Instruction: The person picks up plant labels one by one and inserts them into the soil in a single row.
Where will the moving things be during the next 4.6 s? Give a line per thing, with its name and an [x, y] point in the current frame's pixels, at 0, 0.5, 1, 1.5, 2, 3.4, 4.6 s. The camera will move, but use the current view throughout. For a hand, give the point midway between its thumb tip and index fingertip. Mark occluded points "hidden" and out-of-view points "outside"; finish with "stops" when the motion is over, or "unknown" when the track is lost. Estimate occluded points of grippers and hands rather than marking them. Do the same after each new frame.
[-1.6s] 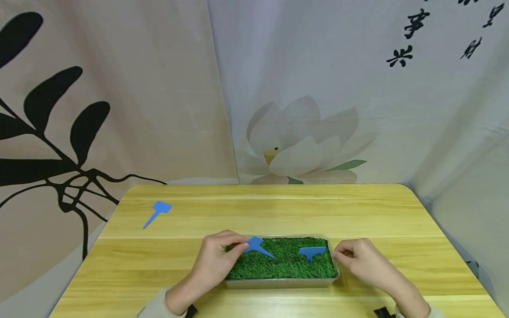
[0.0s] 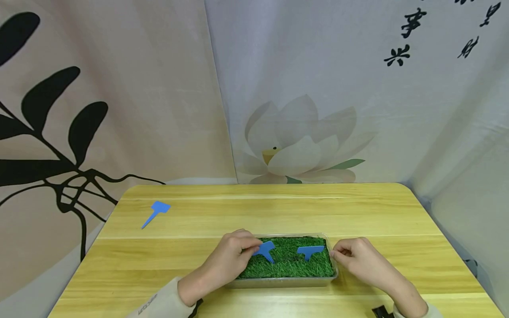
blue T-shaped plant label: [266, 250] [269, 251] [272, 252] stops
left hand: [259, 248] [262, 247] [265, 248] [269, 247] [272, 248] [275, 250] [245, 218]

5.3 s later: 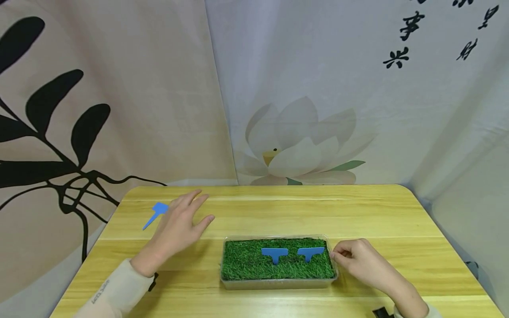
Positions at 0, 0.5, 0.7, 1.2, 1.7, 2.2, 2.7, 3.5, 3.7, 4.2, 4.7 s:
blue T-shaped plant label: [158, 212] [158, 212] [158, 212] [158, 212] [168, 211] [173, 210] [174, 212] [172, 212] stops
left hand: [208, 205] [189, 201] [181, 200] [171, 205] [169, 217] [172, 217] [172, 210] [169, 211] [170, 208] [170, 210] [164, 210]

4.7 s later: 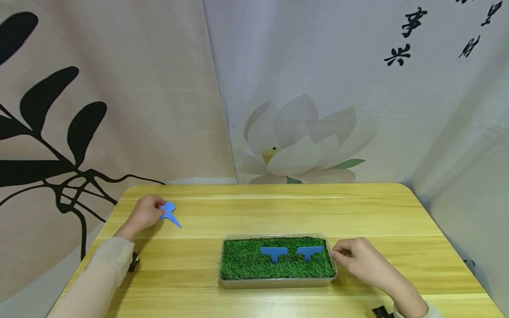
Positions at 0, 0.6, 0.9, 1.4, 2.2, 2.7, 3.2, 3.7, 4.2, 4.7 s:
blue T-shaped plant label: [169, 213] [168, 211] [170, 209] [173, 204] [177, 201] [181, 203] [187, 205] [195, 210] [204, 215] [212, 223]
left hand: [163, 208] [160, 206] [161, 204] [162, 200] [166, 199] [170, 202] [175, 205] [183, 210] [192, 216] [201, 224]

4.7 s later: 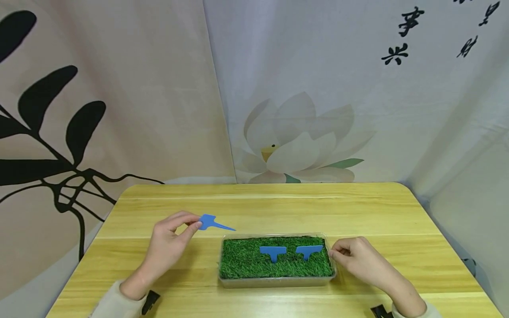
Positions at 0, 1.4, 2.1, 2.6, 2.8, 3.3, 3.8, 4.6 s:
blue T-shaped plant label: [211, 223] [233, 247] [232, 250] [233, 251] [234, 252] [237, 253] stops
left hand: [200, 223] [223, 243] [225, 246] [226, 246] [229, 246] [233, 248] [235, 250] [238, 249]

